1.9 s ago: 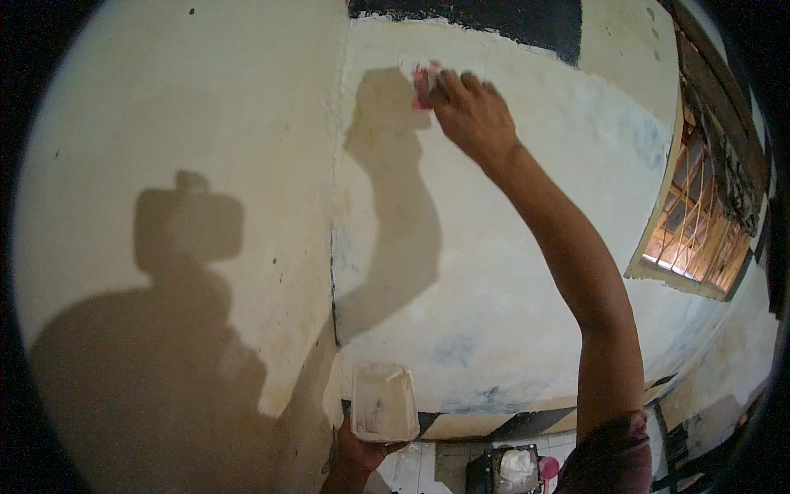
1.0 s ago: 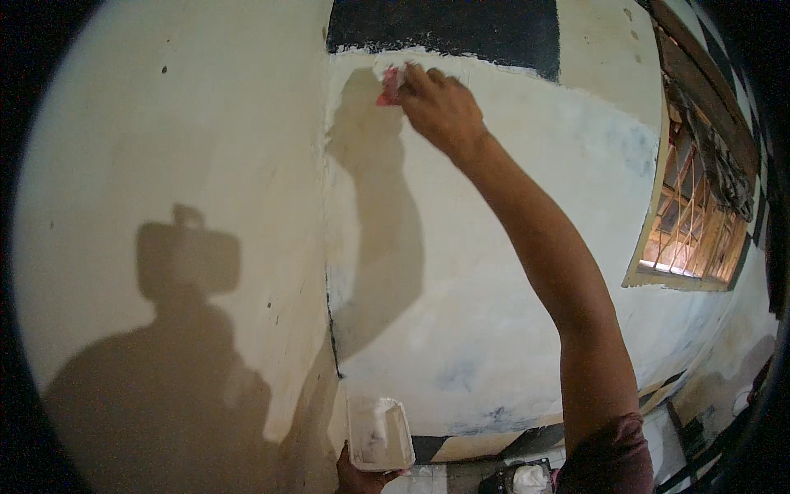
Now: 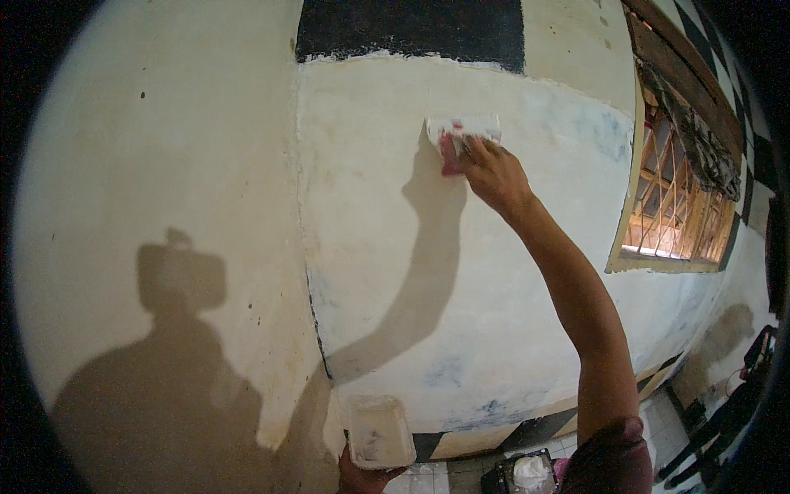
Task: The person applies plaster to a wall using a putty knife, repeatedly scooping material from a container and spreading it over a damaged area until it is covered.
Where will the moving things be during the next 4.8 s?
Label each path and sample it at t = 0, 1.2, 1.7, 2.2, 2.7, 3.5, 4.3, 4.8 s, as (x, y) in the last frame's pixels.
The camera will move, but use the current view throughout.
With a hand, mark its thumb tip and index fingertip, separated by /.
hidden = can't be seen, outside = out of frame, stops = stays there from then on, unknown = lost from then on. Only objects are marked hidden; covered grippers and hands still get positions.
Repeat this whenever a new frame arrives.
red putty knife: (459, 140) (418, 81) (326, 77) (362, 81) (337, 146) (393, 82) (442, 171) (583, 111)
rectangular plastic plaster container: (379, 432) (365, 443) (362, 443) (371, 444) (364, 448) (374, 444) (372, 442) (378, 447)
left hand: (354, 433)/(384, 425) (334, 449)/(363, 437) (368, 466)/(361, 440) (359, 459)/(371, 443) (334, 454)/(362, 444) (344, 450)/(374, 439) stops
right hand: (469, 158)/(456, 139) (385, 92)/(388, 79) (334, 99)/(329, 93) (385, 108)/(368, 98) (363, 152)/(347, 143) (419, 104)/(400, 97) (457, 197)/(441, 177) (568, 127)/(573, 112)

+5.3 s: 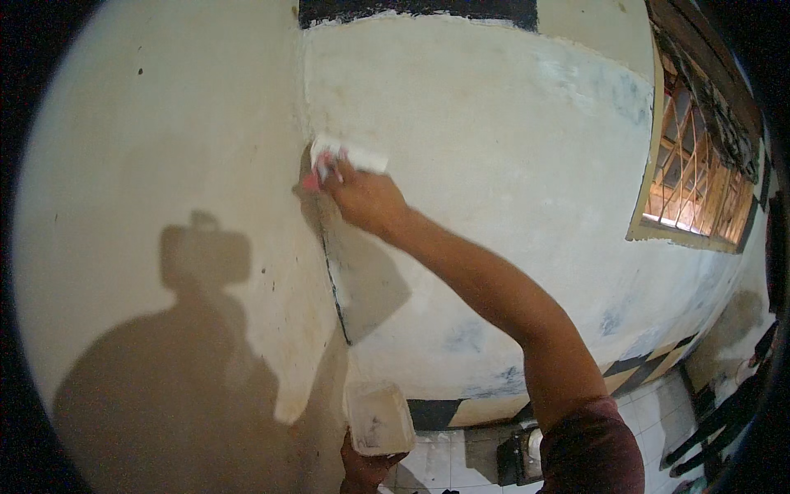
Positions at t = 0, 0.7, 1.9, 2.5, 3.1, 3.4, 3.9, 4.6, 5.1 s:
red putty knife: (338, 162) (525, 376) (574, 384) (575, 386) (571, 382) (580, 381) (581, 373) (570, 341) (648, 135)
rectangular plastic plaster container: (379, 419) (463, 403) (548, 382) (549, 386) (549, 397) (545, 393) (551, 390) (521, 380) (490, 381)
left hand: (351, 425)/(377, 409) (430, 409)/(458, 399) (525, 386)/(543, 378) (528, 385)/(543, 379) (531, 394)/(544, 390) (524, 396)/(541, 391) (528, 391)/(546, 386) (494, 383)/(517, 375) (463, 381)/(491, 375)
right hand: (352, 193)/(338, 172) (540, 379)/(533, 377) (583, 377)/(574, 381) (582, 380)/(575, 383) (580, 378)/(571, 381) (591, 382)/(583, 380) (595, 378)/(590, 376) (585, 349)/(578, 355) (642, 156)/(644, 149)

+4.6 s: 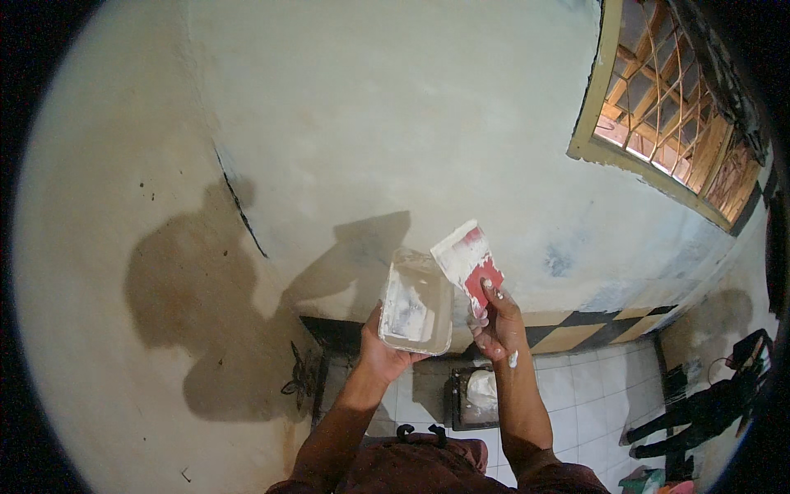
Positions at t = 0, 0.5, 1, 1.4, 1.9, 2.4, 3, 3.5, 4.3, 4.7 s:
red putty knife: (470, 263) outside outside outside outside outside (540, 4) (568, 10) outside outside
rectangular plastic plaster container: (416, 303) (379, 298) (356, 302) (331, 308) (324, 315) (334, 313) (345, 319) (349, 323) (284, 328) (301, 326)
left hand: (379, 300)/(414, 296) (347, 293)/(383, 291) (323, 300)/(357, 295) (304, 311)/(337, 299) (295, 317)/(329, 306) (300, 313)/(333, 305) (316, 318)/(347, 311) (318, 326)/(347, 316) (270, 336)/(286, 319) (294, 334)/(306, 316)
right hand: (489, 277)/(483, 283) (537, 15)/(542, 7) outside outside outside outside (568, 17)/(560, 10) (589, 29)/(584, 30) outside outside

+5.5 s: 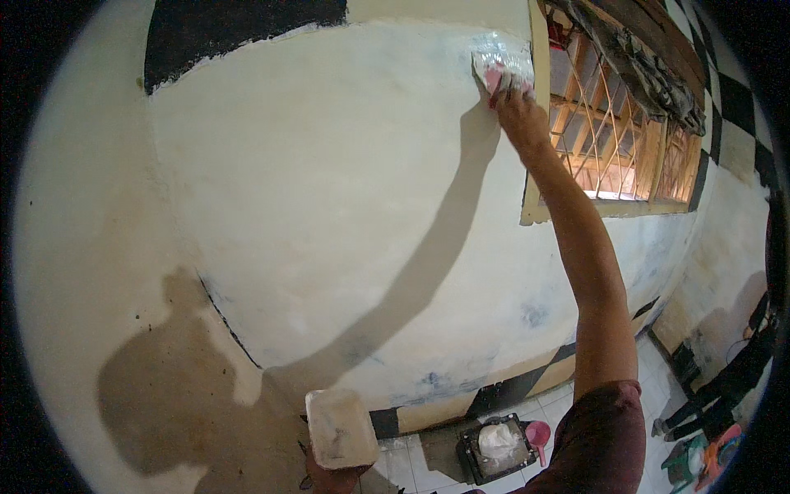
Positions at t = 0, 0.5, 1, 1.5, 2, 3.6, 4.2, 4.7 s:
red putty knife: (500, 72) (495, 105) (388, 120) (272, 156) (453, 358) (479, 388) (475, 380) (493, 366)
rectangular plastic plaster container: (341, 429) (353, 425) (342, 433) (307, 433) (357, 421) (448, 386) (462, 391) (457, 392)
left hand: (314, 438)/(339, 424) (339, 436)/(351, 423) (326, 440)/(339, 422) (285, 449)/(298, 423) (323, 430)/(350, 413) (420, 390)/(444, 378) (434, 389)/(457, 383) (426, 391)/(454, 384)
right hand: (512, 104)/(507, 79) (508, 118)/(510, 102) (515, 56)/(517, 45) (248, 178)/(253, 165) (462, 355)/(460, 348) (479, 384)/(477, 385) (476, 377)/(470, 377) (503, 368)/(498, 367)

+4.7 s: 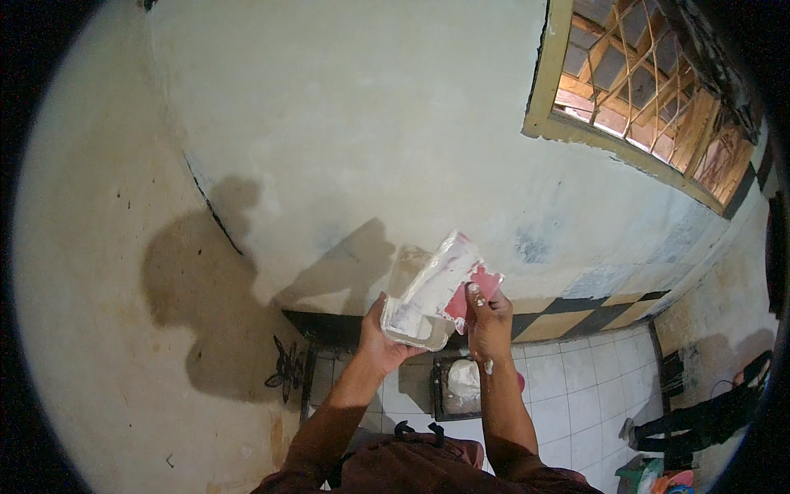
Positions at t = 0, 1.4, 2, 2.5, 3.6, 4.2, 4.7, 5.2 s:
red putty knife: (459, 283) outside outside outside outside (505, 10) (506, 13) (485, 58)
rectangular plastic plaster container: (417, 304) (354, 316) (362, 314) (359, 317) (353, 320) (341, 327) (345, 329) (348, 330)
left hand: (382, 293)/(417, 294) (319, 324)/(352, 308) (329, 324)/(361, 305) (320, 322)/(357, 307) (312, 331)/(347, 314) (307, 336)/(340, 316) (311, 336)/(346, 320) (316, 337)/(351, 320)
right hand: (470, 288)/(465, 286) outside outside outside outside (539, 20)/(528, 8) (536, 27)/(529, 19) (502, 84)/(499, 73)

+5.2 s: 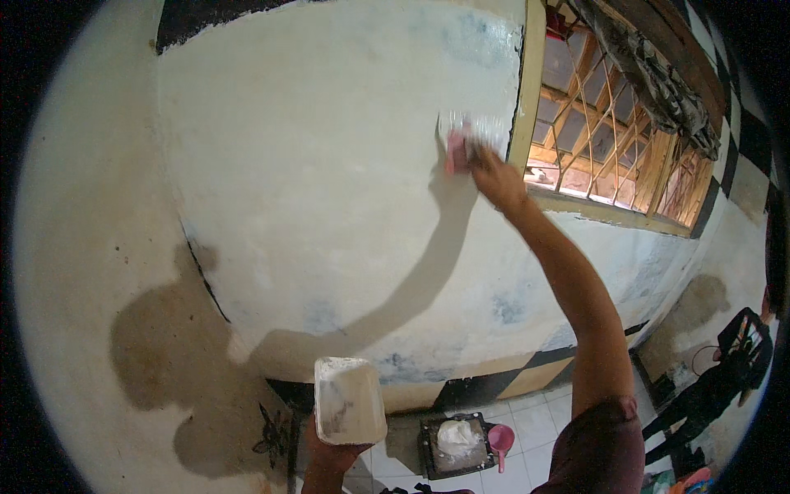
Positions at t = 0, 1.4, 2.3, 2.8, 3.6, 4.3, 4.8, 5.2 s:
red putty knife: (468, 140) (492, 42) (489, 76) (475, 176) (457, 279) (452, 333) (412, 388) (381, 389)
rectangular plastic plaster container: (349, 400) (354, 399) (350, 401) (351, 403) (365, 399) (385, 393) (373, 378) (343, 371)
left hand: (319, 408)/(351, 391) (326, 408)/(352, 390) (333, 411)/(349, 392) (319, 410)/(349, 396) (330, 404)/(361, 391) (353, 399)/(384, 389) (336, 378)/(373, 369) (308, 365)/(339, 364)
right hand: (483, 164)/(480, 153) (516, 64)/(506, 55) (511, 100)/(501, 90) (496, 198)/(493, 190) (463, 296)/(461, 286) (464, 344)/(461, 336) (424, 384)/(418, 386) (391, 384)/(386, 386)

